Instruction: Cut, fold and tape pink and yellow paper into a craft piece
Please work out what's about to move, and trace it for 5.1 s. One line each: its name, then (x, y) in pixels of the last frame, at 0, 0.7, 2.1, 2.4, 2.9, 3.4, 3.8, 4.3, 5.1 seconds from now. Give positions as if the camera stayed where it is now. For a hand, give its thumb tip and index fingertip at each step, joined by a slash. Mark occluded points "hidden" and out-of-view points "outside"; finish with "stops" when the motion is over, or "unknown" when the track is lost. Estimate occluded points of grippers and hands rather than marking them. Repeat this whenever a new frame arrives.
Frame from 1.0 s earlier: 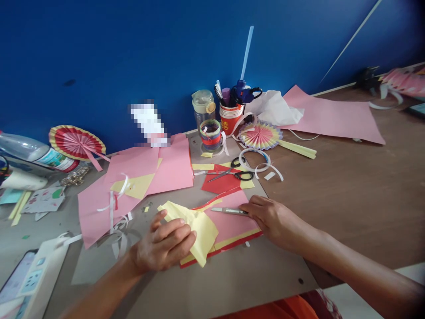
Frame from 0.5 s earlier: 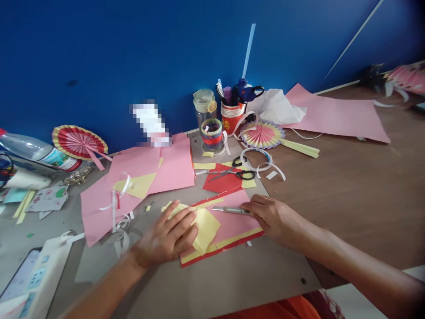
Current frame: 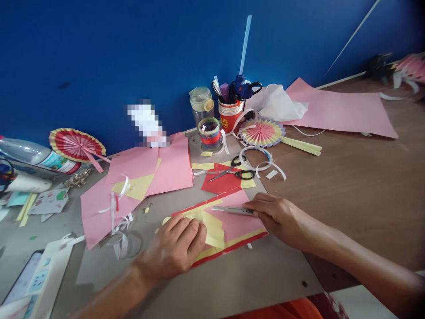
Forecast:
yellow paper sheet: (201, 227) (200, 227) (196, 193) stops
silver craft knife: (234, 210) (214, 207) (213, 208) (213, 208) (213, 210) (211, 211) (211, 212) (208, 215) (203, 231)
left hand: (200, 233)/(204, 226) (196, 233)/(203, 230) (184, 214)/(201, 208) (186, 210)/(200, 210) (189, 211)/(200, 210) (189, 212)/(201, 210) stops
right hand: (255, 210)/(240, 209) (236, 206)/(227, 210) (235, 206)/(220, 203) (233, 208)/(220, 205) (235, 209)/(221, 208) (234, 210)/(218, 210) (234, 212)/(218, 212) (230, 214)/(216, 215) (229, 231)/(216, 232)

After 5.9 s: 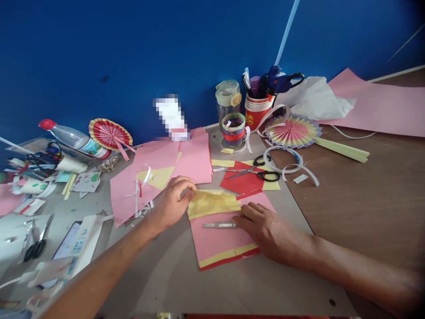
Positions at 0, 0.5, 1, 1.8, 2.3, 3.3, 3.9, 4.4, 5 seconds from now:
yellow paper sheet: (211, 202) (218, 250) (216, 253) (210, 201) (206, 199) (205, 197) (205, 197) (204, 197) (200, 190)
pink sheet with red and yellow borders: (230, 232) (230, 232) (230, 232) (232, 233) (233, 233) (233, 233) (233, 233) (239, 239) (242, 241)
silver craft knife: (224, 225) (229, 225) (220, 216) (215, 218) (212, 219) (211, 223) (210, 225) (210, 232) (222, 187)
left hand: (193, 191)/(195, 194) (186, 248)/(200, 247) (187, 256)/(200, 253) (192, 191)/(194, 193) (187, 225)/(202, 223) (191, 227)/(202, 211) (191, 228)/(203, 211) (188, 227)/(201, 212) (192, 247)/(195, 233)
right hand: (254, 229)/(240, 230) (252, 226)/(239, 228) (245, 213)/(234, 216) unknown

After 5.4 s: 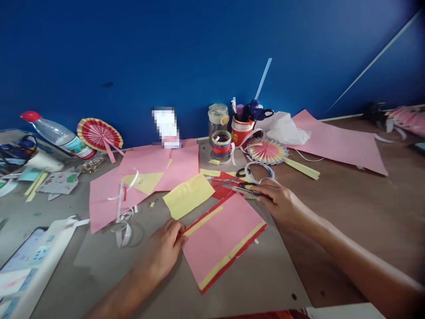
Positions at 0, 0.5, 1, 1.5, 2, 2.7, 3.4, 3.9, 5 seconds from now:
yellow paper sheet: (189, 196) (189, 196) (189, 196) (189, 196) (189, 196) (187, 195) (214, 208) (225, 231) (227, 229)
pink sheet with red and yellow borders: (223, 240) (198, 245) (194, 238) stops
silver craft knife: (244, 191) (244, 201) (242, 198) (250, 198) stops
left hand: (182, 235)/(182, 238) (157, 224)/(160, 229) (157, 227)/(160, 211) (194, 255)/(200, 232) (194, 254)/(198, 233) (191, 235)/(195, 227) (178, 229)/(185, 226) (196, 242)/(203, 242) (207, 244)/(210, 230)
right hand: (260, 195)/(248, 190) (258, 203)/(249, 198) (254, 202)/(247, 196) (209, 229)/(202, 225) (210, 221)/(207, 221) (212, 191)/(206, 184) (233, 200)/(221, 191) (244, 218)/(228, 214) (237, 205)/(237, 211)

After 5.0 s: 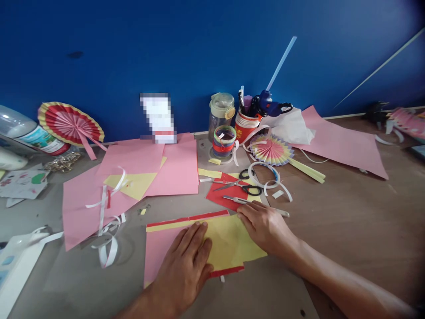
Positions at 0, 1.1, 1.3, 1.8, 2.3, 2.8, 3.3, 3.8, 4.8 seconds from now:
yellow paper sheet: (230, 239) (234, 239) (233, 236) (247, 275) (243, 266) (240, 263) (239, 258) (239, 257) (251, 256)
pink sheet with red and yellow borders: (193, 248) (193, 248) (198, 250) (195, 257) (194, 252) (190, 253) stops
left hand: (209, 259)/(211, 241) (203, 258)/(213, 244) (213, 283)/(221, 275) (217, 298)/(229, 279) (219, 277)/(221, 255) (221, 276)/(219, 248) (222, 280)/(218, 245) (221, 280)/(219, 245) (217, 279)/(218, 246)
right hand: (242, 212)/(240, 218) (251, 221)/(239, 199) (258, 213)/(242, 197) (226, 233)/(202, 211) (241, 222)/(226, 203) (237, 217)/(228, 203) (233, 213)/(225, 201) (232, 212)/(225, 201) (242, 211)/(234, 204)

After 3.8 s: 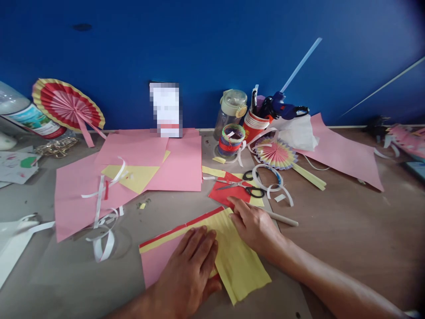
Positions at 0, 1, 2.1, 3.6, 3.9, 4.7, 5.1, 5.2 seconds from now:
yellow paper sheet: (238, 257) (249, 257) (248, 251) (247, 255) stops
right hand: (235, 212)/(228, 201) (245, 212)/(236, 204) (240, 211)/(229, 207) (199, 224)/(201, 226) (209, 215)/(203, 219) (203, 221)/(203, 225) (201, 222)/(200, 225) (201, 222)/(199, 225)

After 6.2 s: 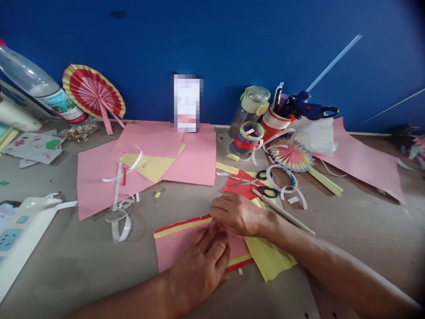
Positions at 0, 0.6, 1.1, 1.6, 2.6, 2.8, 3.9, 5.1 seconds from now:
right hand: (216, 216)/(218, 219) (211, 214)/(212, 218) (210, 214)/(209, 216) (219, 218)/(220, 219) (223, 215)/(219, 217) (215, 211)/(227, 222) (218, 210)/(219, 219) (221, 211)/(220, 214)

